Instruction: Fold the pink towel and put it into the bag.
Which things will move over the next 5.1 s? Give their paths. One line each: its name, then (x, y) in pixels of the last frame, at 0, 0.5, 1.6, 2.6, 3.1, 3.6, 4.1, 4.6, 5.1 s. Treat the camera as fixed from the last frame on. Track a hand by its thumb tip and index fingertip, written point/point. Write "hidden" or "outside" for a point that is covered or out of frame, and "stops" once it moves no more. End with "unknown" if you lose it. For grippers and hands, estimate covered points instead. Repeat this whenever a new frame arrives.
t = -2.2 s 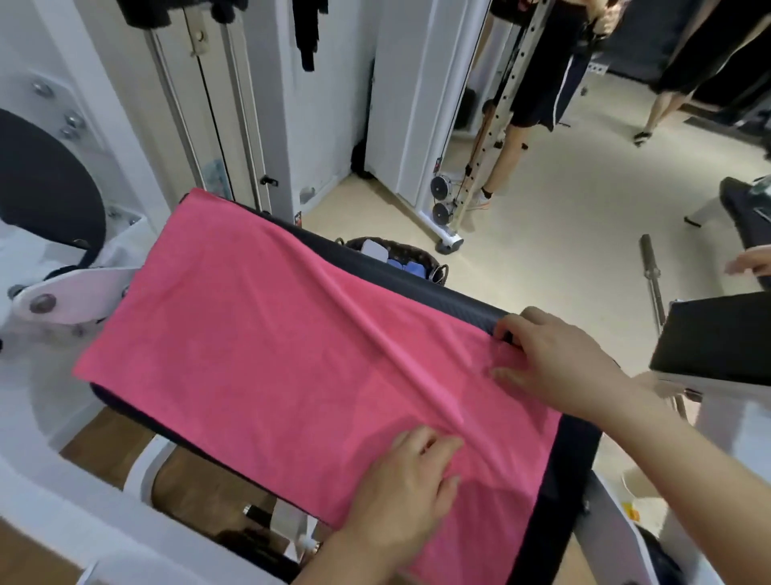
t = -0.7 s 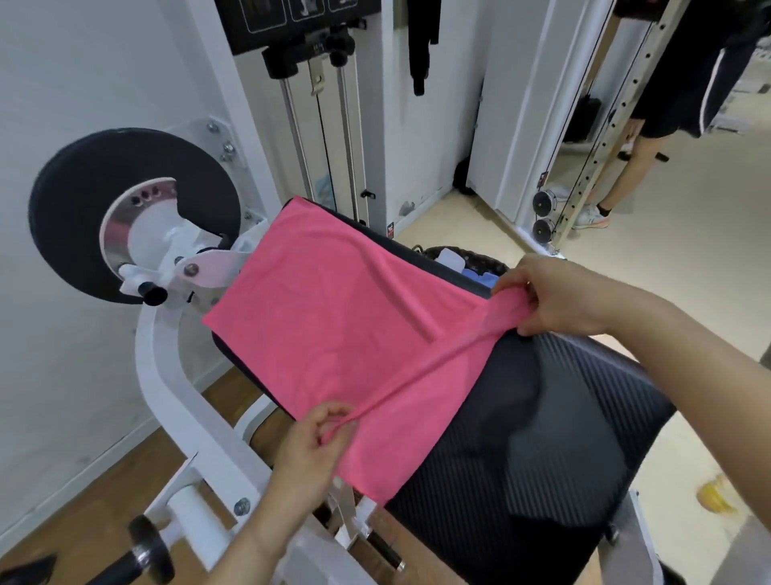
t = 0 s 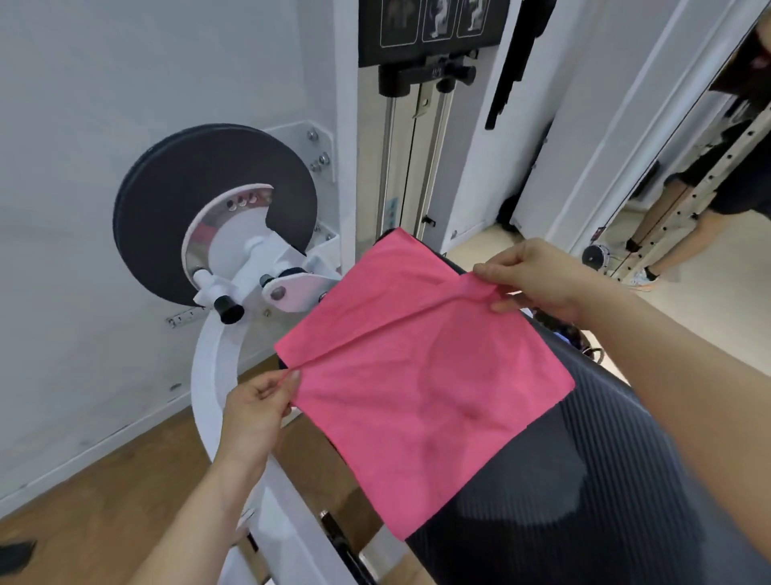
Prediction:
pink towel: (419, 376) (404, 358) (386, 347) (491, 482) (473, 406) (482, 405) (476, 401) (470, 410) (465, 415)
left hand: (298, 372)/(304, 371) (291, 338)/(292, 337) (261, 344)/(264, 332) (415, 295)/(425, 295) (447, 256)/(449, 253) (343, 371)/(350, 361) (328, 391)/(327, 383) (321, 383)/(319, 385) (329, 388)/(319, 374)
right hand: (473, 272)/(470, 286) (406, 247)/(409, 241) (428, 243)/(424, 234) (658, 484)/(662, 509) (633, 387)/(639, 410) (522, 565)/(542, 571) (474, 554)/(477, 562) outside (598, 446)/(604, 419)

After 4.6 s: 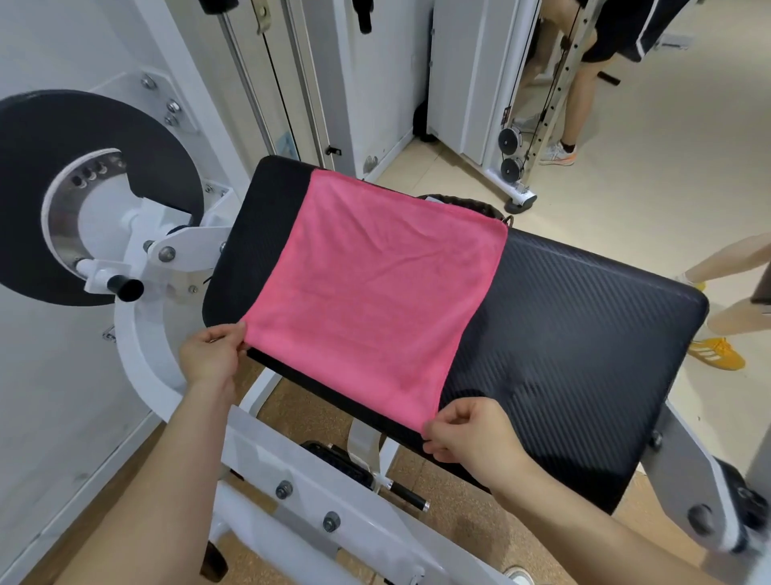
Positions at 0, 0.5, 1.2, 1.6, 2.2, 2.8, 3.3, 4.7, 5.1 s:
pink towel: (379, 296) (374, 300) (368, 303) (370, 293) (373, 268) (383, 255) (383, 262) (365, 304) (366, 298)
left hand: (244, 324)/(244, 326) (254, 325)/(242, 317) (244, 332)/(234, 328) (249, 355)/(261, 328) (233, 269)/(241, 259) (294, 189)/(298, 191) (312, 206)/(312, 198) (390, 451)/(391, 401) (387, 388)/(384, 350)
right hand: (430, 431)/(429, 438) (474, 279)/(478, 257) (422, 286)/(427, 284) (407, 431)/(389, 415) (447, 290)/(422, 278) (481, 218)/(473, 210) (469, 233)/(472, 230) (428, 218)/(433, 226) (390, 304)/(375, 280)

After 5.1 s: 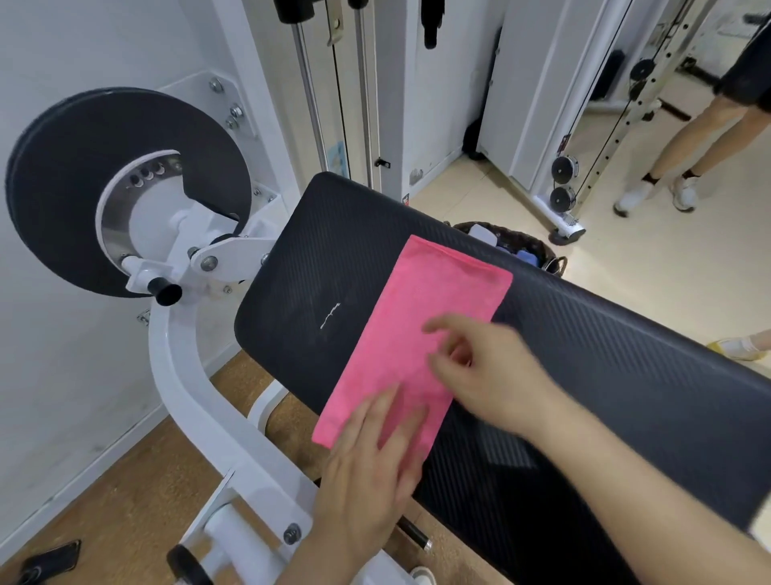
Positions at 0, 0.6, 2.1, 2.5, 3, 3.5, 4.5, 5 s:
pink towel: (407, 344) (420, 358) (431, 350) (416, 343) (421, 337) (428, 336) (431, 341) (467, 489)
left hand: (417, 447)/(419, 402) (360, 439)/(380, 394) (422, 327)/(430, 325) (413, 304)/(416, 283) (412, 274)/(419, 267) (408, 298)/(416, 282) (400, 398)/(417, 370) (454, 558)/(469, 499)
right hand: (435, 358)/(421, 327) (427, 493)/(415, 469) (420, 369)/(427, 318) (462, 304)/(461, 296) (469, 299)/(475, 291) (438, 368)/(462, 312) (458, 404)/(452, 389) (509, 541)/(517, 543)

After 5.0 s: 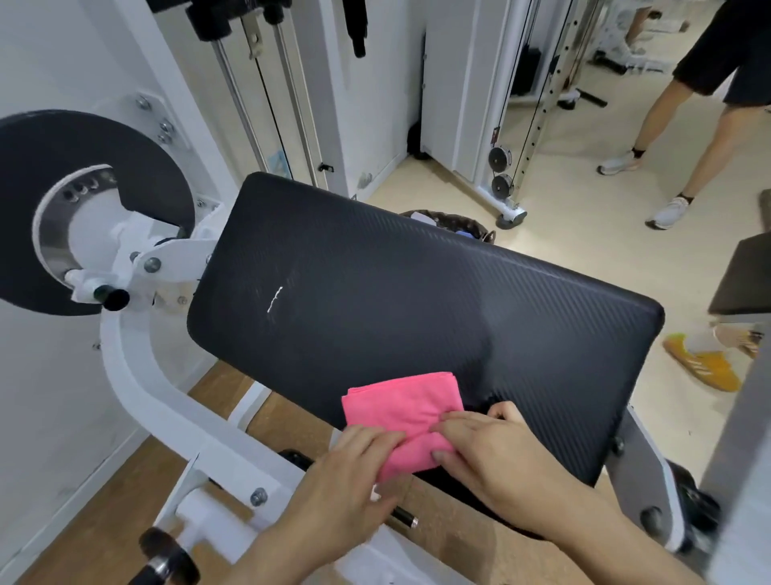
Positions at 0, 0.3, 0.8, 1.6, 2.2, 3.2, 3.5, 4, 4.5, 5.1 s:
pink towel: (404, 420) (396, 411) (395, 400) (399, 390) (410, 460) outside outside outside outside (705, 162)
left hand: (399, 480)/(408, 430) (368, 425)/(378, 418) (370, 400)/(355, 367) (391, 421)/(402, 390) (436, 441)/(433, 395) outside outside outside outside (690, 186)/(704, 176)
right hand: (435, 448)/(447, 454) (438, 406)/(446, 421) (417, 376)/(431, 371) (453, 422)/(425, 387) (417, 423)/(412, 388) outside outside outside outside (710, 155)/(706, 149)

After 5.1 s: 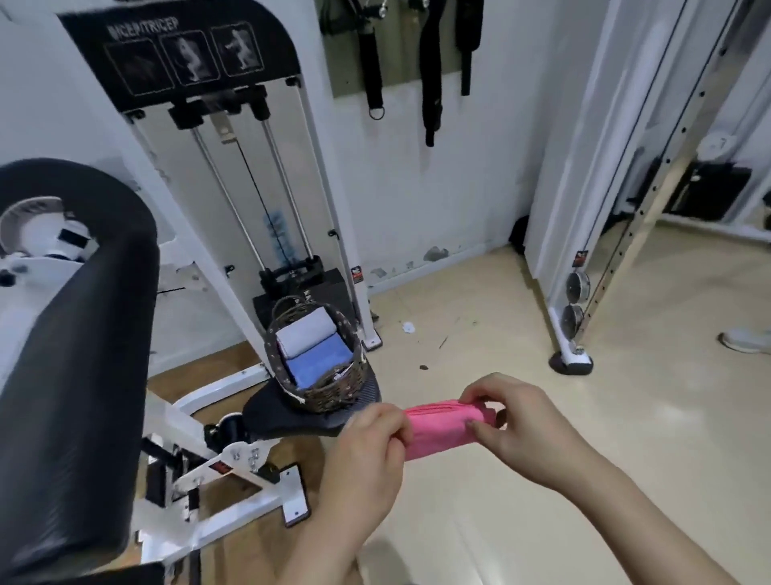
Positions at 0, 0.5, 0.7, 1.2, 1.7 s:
pink towel: (443, 428) (329, 335) (318, 334) (322, 352) (323, 353)
left hand: (391, 448)/(407, 446) (297, 345)/(311, 338) (290, 346)/(300, 338) (303, 365)/(306, 358) (319, 361)/(300, 335)
right hand: (473, 423)/(457, 410) (348, 318)/(342, 314) (328, 316)/(323, 313) (342, 342)/(328, 332) (326, 344)/(323, 331)

